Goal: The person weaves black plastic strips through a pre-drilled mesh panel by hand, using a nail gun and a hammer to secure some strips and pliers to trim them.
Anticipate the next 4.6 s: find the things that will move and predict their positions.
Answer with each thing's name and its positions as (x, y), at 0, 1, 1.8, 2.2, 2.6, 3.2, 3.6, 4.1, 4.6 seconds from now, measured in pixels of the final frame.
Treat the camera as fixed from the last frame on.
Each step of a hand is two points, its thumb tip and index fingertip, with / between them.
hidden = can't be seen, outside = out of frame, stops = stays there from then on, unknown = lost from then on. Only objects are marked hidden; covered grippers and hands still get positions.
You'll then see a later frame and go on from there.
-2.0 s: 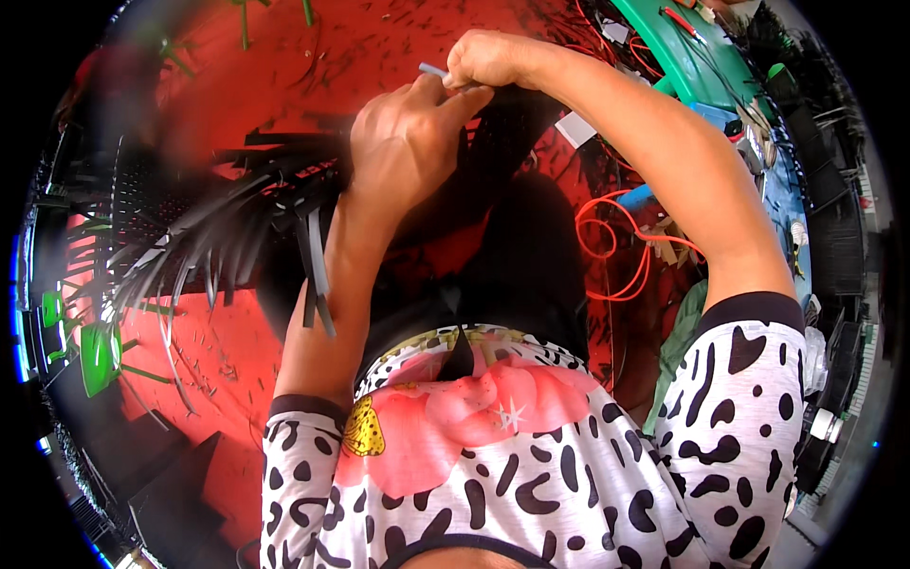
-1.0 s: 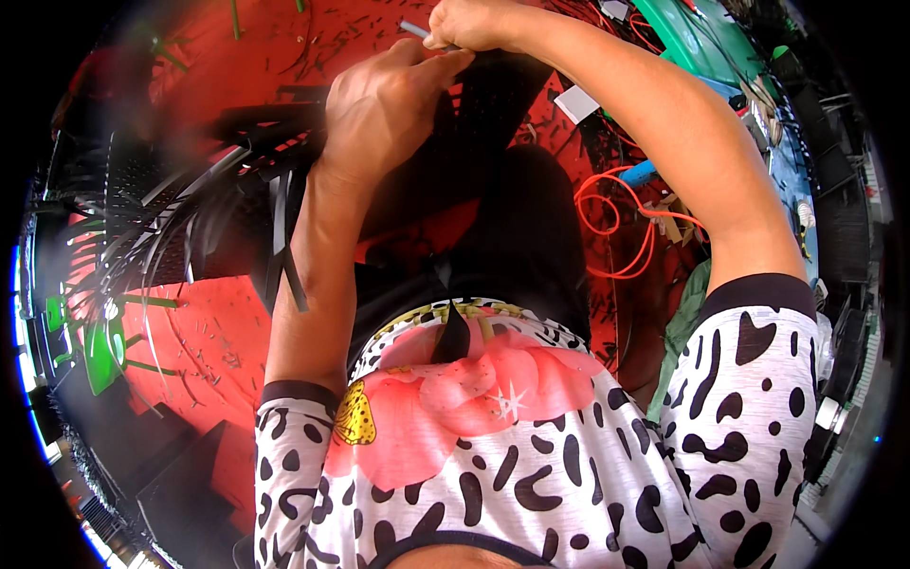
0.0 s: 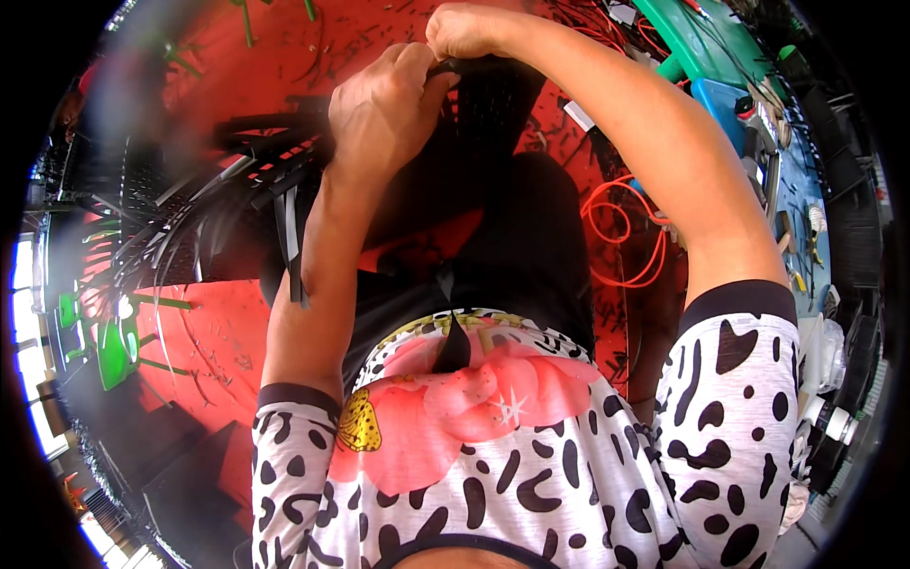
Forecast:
black woven mesh panel: (384, 154) (380, 159) (372, 169) (370, 171) (362, 167) (331, 190) (342, 190) (373, 171) (373, 165)
black plastic strip: (441, 64) hidden (443, 61) (439, 69) (445, 74) (456, 83) (446, 57) (451, 50) hidden
left hand: (448, 71)/(426, 62) (435, 74)/(450, 53) (444, 117)/(446, 72) (431, 119)/(445, 77) (430, 107)/(444, 71) (435, 106)/(444, 72) (451, 101)/(429, 86) (446, 98)/(447, 70) (432, 90)/(431, 70)
right hand: (427, 65)/(442, 59) (421, 56)/(403, 50) (449, 61)/(428, 66) (453, 78)/(428, 86) (455, 44)/(434, 46) (468, 77)/(470, 67) (453, 60)/(453, 55) (453, 68)/(450, 64) (708, 78)/(733, 80)

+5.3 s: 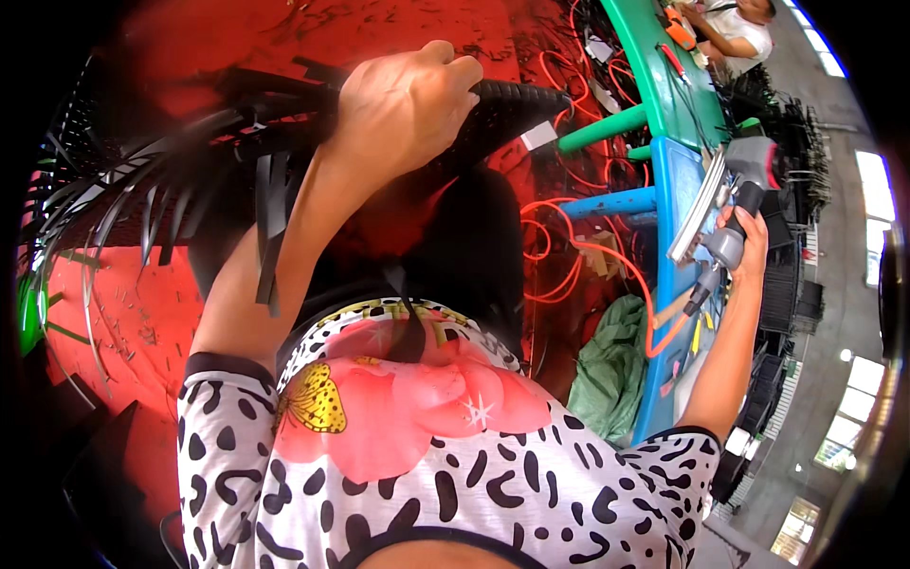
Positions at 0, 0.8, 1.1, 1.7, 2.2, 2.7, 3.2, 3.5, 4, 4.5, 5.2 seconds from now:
black woven mesh panel: (327, 159) (317, 171) (319, 173) (339, 152) (365, 142) (310, 129) (280, 164) (303, 155) (322, 153) (347, 140) (346, 148)
gray pneumatic nail gun: (731, 206) (542, 148) (567, 151) (727, 300) (726, 225) (722, 214) stops
wooden-handled hammer: (708, 297) (708, 297) (708, 297) (708, 297) (708, 297) (708, 297) (708, 297) (661, 171) (594, 142) (673, 178) (686, 303)
left hand: (459, 91)/(458, 73) (471, 89)/(489, 74) (482, 91)/(496, 72) (474, 88)/(481, 59) (403, 84)/(416, 39) (432, 94)/(439, 51) (455, 89)/(469, 43) (443, 80)/(464, 18) (447, 80)/(464, 12) (436, 74)/(462, 6) (402, 51)/(406, 20)
right hand: (738, 198)/(729, 194) (635, 225)/(625, 220) (628, 213)/(636, 235) (715, 204)/(707, 193) (674, 202)/(692, 205) (683, 286)/(702, 273) (727, 248)/(739, 239) (666, 195)/(674, 140) (592, 156)/(593, 95) (655, 171)/(674, 121) (689, 288)/(705, 283)

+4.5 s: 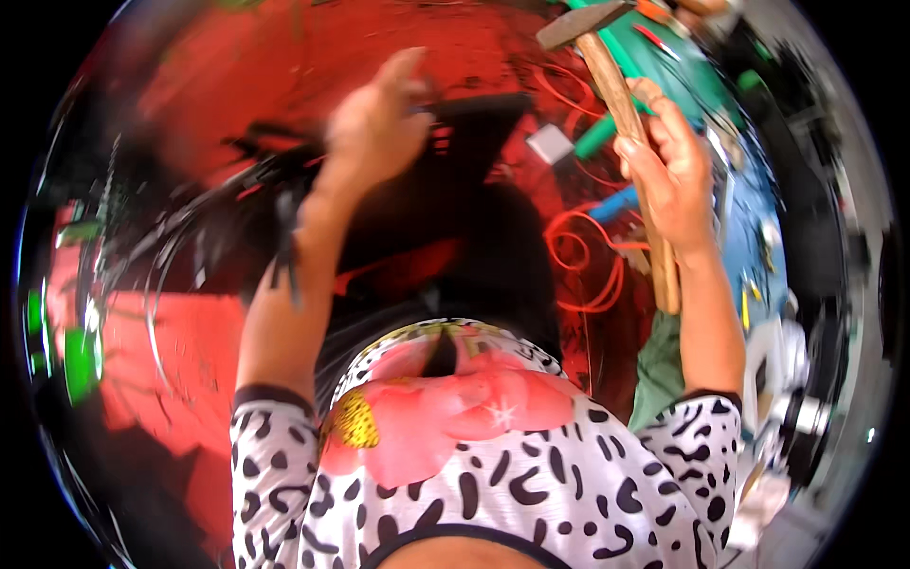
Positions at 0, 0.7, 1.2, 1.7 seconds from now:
black woven mesh panel: (348, 185) (347, 191) (320, 208) (325, 210)
wooden-handled hammer: (631, 135) (721, 273) stops
left hand: (407, 114)/(407, 50) (371, 103)/(369, 75) (411, 115)/(395, 83) (421, 117)/(406, 83)
right hand: (616, 136)/(620, 82) (727, 259)/(742, 250) (737, 289)/(741, 270) (726, 267)/(736, 253)

